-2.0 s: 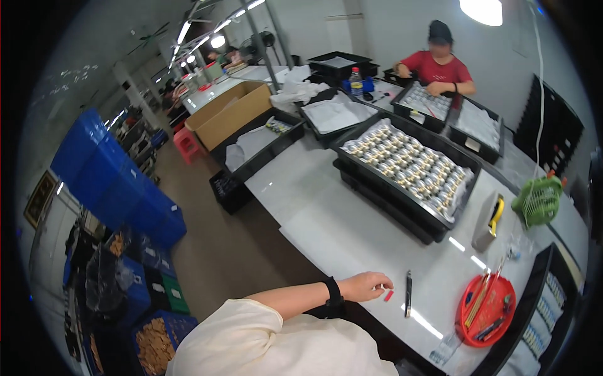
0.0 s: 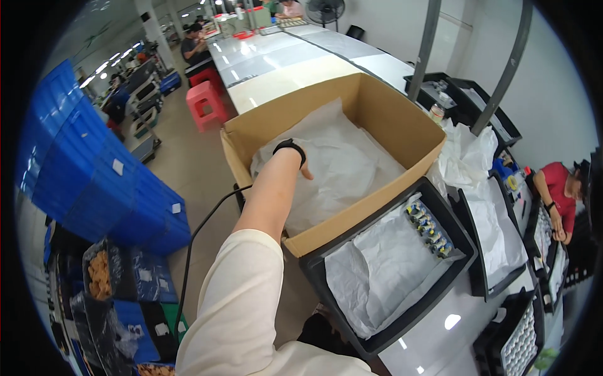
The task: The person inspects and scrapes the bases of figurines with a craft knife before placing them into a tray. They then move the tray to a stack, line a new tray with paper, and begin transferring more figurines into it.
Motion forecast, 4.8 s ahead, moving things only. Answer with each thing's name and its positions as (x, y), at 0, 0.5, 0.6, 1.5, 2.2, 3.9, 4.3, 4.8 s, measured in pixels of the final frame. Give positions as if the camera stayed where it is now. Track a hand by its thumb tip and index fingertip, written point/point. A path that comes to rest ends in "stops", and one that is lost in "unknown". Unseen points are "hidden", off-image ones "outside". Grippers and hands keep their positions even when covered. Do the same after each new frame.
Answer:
crumpled white tissue sheet: (322, 172) (309, 158) (318, 157) (341, 168) (341, 168) hidden hidden hidden
white paper sheet: (495, 227) (495, 227) (495, 227) (483, 230) (534, 266) outside outside outside
left hand: (299, 169)/(297, 157) (291, 98)/(294, 98) (304, 120)/(305, 121) (283, 203)/(291, 183) (409, 331)/(419, 320) unknown

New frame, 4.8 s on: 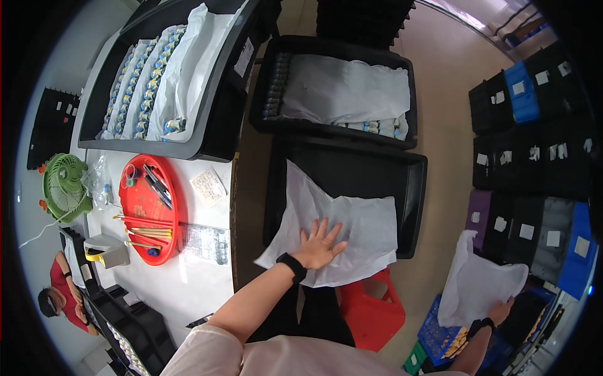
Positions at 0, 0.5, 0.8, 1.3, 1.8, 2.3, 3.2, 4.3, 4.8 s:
white paper sheet: (334, 233) (340, 202) (346, 201) (316, 198) (316, 198) (316, 198) (316, 198) hidden hidden
white paper liner with curled edges: (479, 287) (485, 275) (516, 268) (454, 187) (435, 202) (410, 227) (380, 220) (334, 213) (348, 207)
left hand: (351, 246)/(343, 222) (345, 224)/(343, 196) (355, 215)/(353, 186) (378, 225)/(360, 197) (366, 218)/(358, 204) (335, 233)/(337, 231) (337, 241)/(334, 237) (318, 235)/(301, 219) (323, 229)/(307, 213)
right hand: (500, 302)/(511, 293) (508, 304)/(520, 297) (519, 306)/(533, 296) (442, 294)/(456, 263) (525, 249)/(507, 218) (476, 245)/(486, 239) (386, 136)/(387, 135) (307, 172)/(301, 154) (314, 186)/(295, 162)

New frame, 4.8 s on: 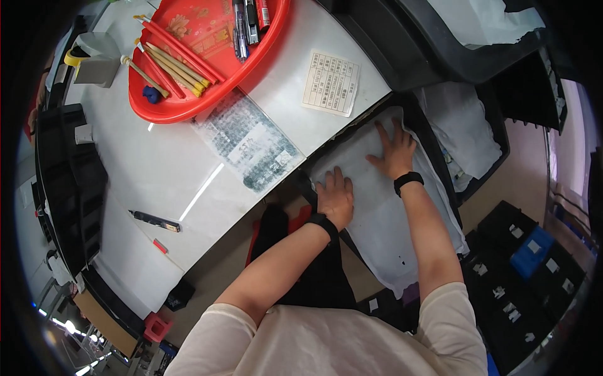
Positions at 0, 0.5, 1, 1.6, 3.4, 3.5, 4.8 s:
white paper liner with curled edges: (386, 207) (394, 207) (400, 196) (393, 211) (396, 189) (396, 188) hidden
left hand: (347, 202)/(347, 176) (355, 162)/(363, 142) (339, 155)/(364, 136) (336, 153)/(363, 136) (354, 157)/(372, 140) (353, 157)/(371, 139) (149, 354)/(144, 342)
right hand: (373, 158)/(379, 124) (384, 158)/(385, 147) (380, 180)/(383, 181) (445, 296)/(441, 299) (393, 227)/(413, 227) (391, 226)/(414, 223) outside

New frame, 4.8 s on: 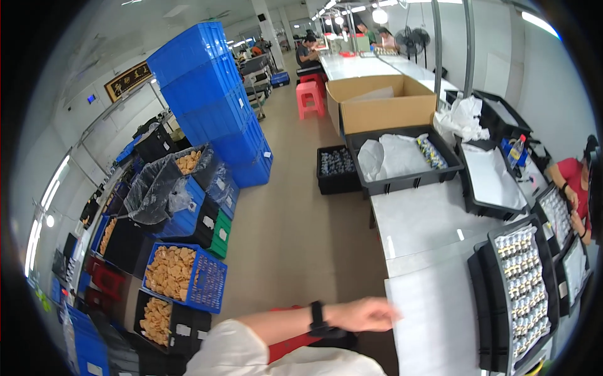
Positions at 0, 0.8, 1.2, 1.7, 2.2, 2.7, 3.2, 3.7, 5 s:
left hand: (388, 329)/(396, 324) (479, 362)/outside (499, 317)/(505, 351) (512, 285)/(518, 313) (516, 300)/(520, 323) outside (439, 349)/(455, 358) (433, 298)/(429, 300) (389, 329)/(402, 330)

